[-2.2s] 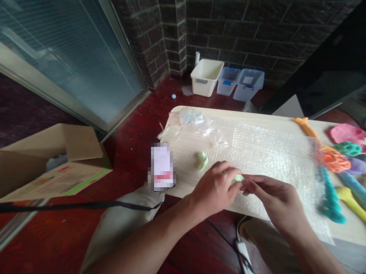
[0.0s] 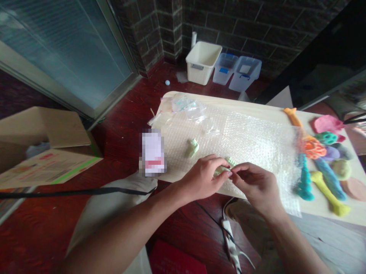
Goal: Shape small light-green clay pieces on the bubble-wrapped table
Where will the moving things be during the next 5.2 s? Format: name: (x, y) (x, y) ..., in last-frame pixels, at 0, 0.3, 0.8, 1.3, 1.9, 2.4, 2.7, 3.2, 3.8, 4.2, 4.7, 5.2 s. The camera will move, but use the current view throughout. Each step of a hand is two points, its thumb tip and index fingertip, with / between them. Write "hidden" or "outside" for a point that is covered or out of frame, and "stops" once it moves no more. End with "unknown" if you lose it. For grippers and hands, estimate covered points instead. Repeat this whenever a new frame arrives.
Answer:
light-green clay lump: (222, 170) (224, 167) (227, 171) (221, 168) (222, 158) (214, 150) stops
small ridged light-green clay piece: (231, 161) (231, 161) (231, 161) (231, 161) (231, 161) (231, 161) (231, 161) (231, 161) (237, 166) (236, 167) (232, 165) (237, 167)
left hand: (231, 172)/(233, 170) (233, 170)/(235, 166) (235, 175)/(238, 171) (235, 172)/(237, 169) (225, 162)/(229, 158) (221, 157)/(225, 155) (218, 158)/(223, 159) (234, 164)/(238, 160) (240, 166)/(242, 167) (238, 169)/(238, 166) (236, 169)/(235, 160) (240, 168)/(239, 163)
right hand: (230, 175)/(232, 173) (234, 175)/(231, 170) (236, 176)/(236, 177) (237, 177)/(231, 174) (257, 164)/(257, 165) (266, 163)/(263, 170) (265, 165)/(259, 166) (272, 163)/(265, 169) (272, 163)/(262, 160) (260, 162)/(253, 158) (246, 170)/(246, 161) (251, 170)/(253, 162)

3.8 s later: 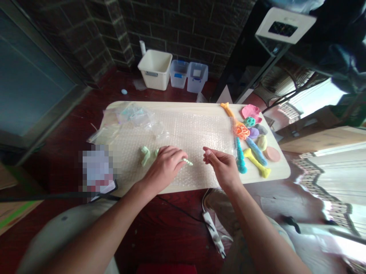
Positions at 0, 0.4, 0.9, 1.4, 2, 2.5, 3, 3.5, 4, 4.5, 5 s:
small ridged light-green clay piece: (188, 161) (184, 162) (178, 163) (182, 163) (184, 160) (181, 160) (180, 157) (179, 160) (178, 163) stops
left hand: (185, 161)/(186, 162) (179, 165)/(179, 162) (175, 166)/(175, 158) (177, 164)/(178, 160) (181, 162)/(180, 160) (177, 160)/(175, 160) (176, 160)/(174, 158) (177, 160)/(177, 161) (177, 161)/(177, 162) (177, 162)/(179, 158) (176, 162)/(179, 157)
right hand: (206, 152)/(202, 150) (195, 154)/(193, 152) (181, 164)/(182, 156) (185, 163)/(187, 155) (188, 161)/(188, 153) (193, 155)/(189, 155) (190, 159)/(191, 156) (192, 156)/(191, 155) (191, 158)/(191, 159) (187, 161)/(188, 158) (187, 162)/(187, 159)

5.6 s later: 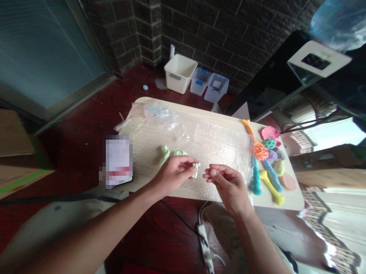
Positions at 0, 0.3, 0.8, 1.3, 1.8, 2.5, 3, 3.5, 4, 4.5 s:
left hand: (200, 169)/(201, 165) (200, 169)/(201, 165) (199, 170)/(201, 165) (194, 169)/(197, 165) (193, 168)/(195, 164) (198, 168)/(195, 165) (196, 170)/(195, 166) (198, 170)/(195, 166) (201, 174)/(198, 167) (202, 177)/(200, 168)
right hand: (211, 171)/(210, 166) (215, 167)/(210, 165) (211, 169)/(211, 165) (208, 163)/(207, 166) (205, 166)/(207, 160) (202, 170)/(203, 167) (205, 166)/(204, 171) (204, 170)/(203, 169) (204, 172)/(205, 169) (201, 173)/(201, 174)

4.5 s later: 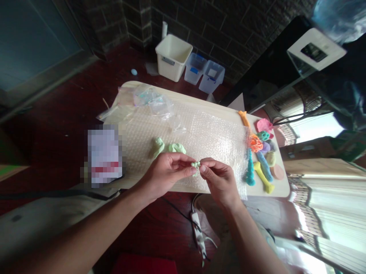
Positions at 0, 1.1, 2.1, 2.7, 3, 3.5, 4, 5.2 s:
light-green clay lump: (177, 148) (177, 148) (177, 148) (177, 148) (177, 148) (177, 148) (177, 148) (185, 167)
small ridged light-green clay piece: (196, 167) (195, 169) (196, 168) (194, 163) (195, 163) (195, 163) (202, 160) (203, 163)
left hand: (202, 171)/(198, 162) (202, 171)/(198, 165) (201, 171)/(198, 164) (198, 164)/(195, 161) (199, 166)/(196, 163) (199, 168)/(195, 165) (191, 161)/(188, 154) (192, 172)/(193, 165)

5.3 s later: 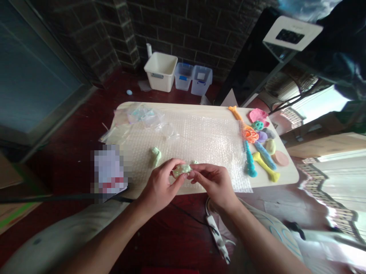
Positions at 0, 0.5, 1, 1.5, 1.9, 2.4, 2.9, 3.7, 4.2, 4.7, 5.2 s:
light-green clay lump: (181, 170) (182, 175) (189, 177) (175, 164) (173, 167) (172, 165) (175, 167) (175, 169) stops
left hand: (186, 174)/(187, 167) (185, 177)/(193, 170) (192, 178)/(199, 176) (183, 164)/(186, 162) (183, 166)/(185, 165) (186, 162)/(185, 163) (188, 164)/(188, 166) (188, 166)/(186, 169) (190, 170)/(188, 173) (189, 169)/(187, 172) (184, 169)/(188, 168)
right hand: (190, 174)/(187, 169) (192, 181)/(188, 176) (196, 179)/(195, 179) (185, 167)/(184, 166) (182, 166)/(186, 168) (187, 171)/(185, 165) (187, 172)/(187, 170) (187, 174)/(187, 171) (187, 176)/(189, 175) (187, 176)/(187, 174) (192, 166)/(193, 168)

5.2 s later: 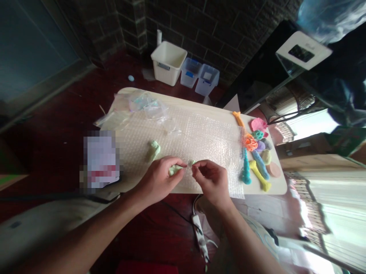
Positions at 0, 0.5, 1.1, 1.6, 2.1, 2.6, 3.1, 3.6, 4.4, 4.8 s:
light-green clay lump: (174, 169) (179, 162) (180, 158) (182, 160) (182, 160) (182, 161) (183, 161) (182, 161) (176, 159) (178, 162)
left hand: (184, 168)/(188, 167) (180, 163)/(186, 162) (183, 166)/(190, 162) (183, 161)/(189, 158) (183, 163)/(190, 160) (184, 163)/(190, 161) (185, 164)/(190, 161) (185, 164)/(191, 162) (185, 165)/(191, 164) (186, 168)/(192, 168)
right hand: (193, 166)/(193, 168) (205, 161)/(204, 158) (210, 158)/(208, 155) (215, 155)/(213, 154) (213, 158)/(213, 159) (218, 156)/(211, 158) (222, 159)/(217, 159) (222, 159)/(218, 163) (218, 159)/(214, 162) (209, 161)/(209, 158)

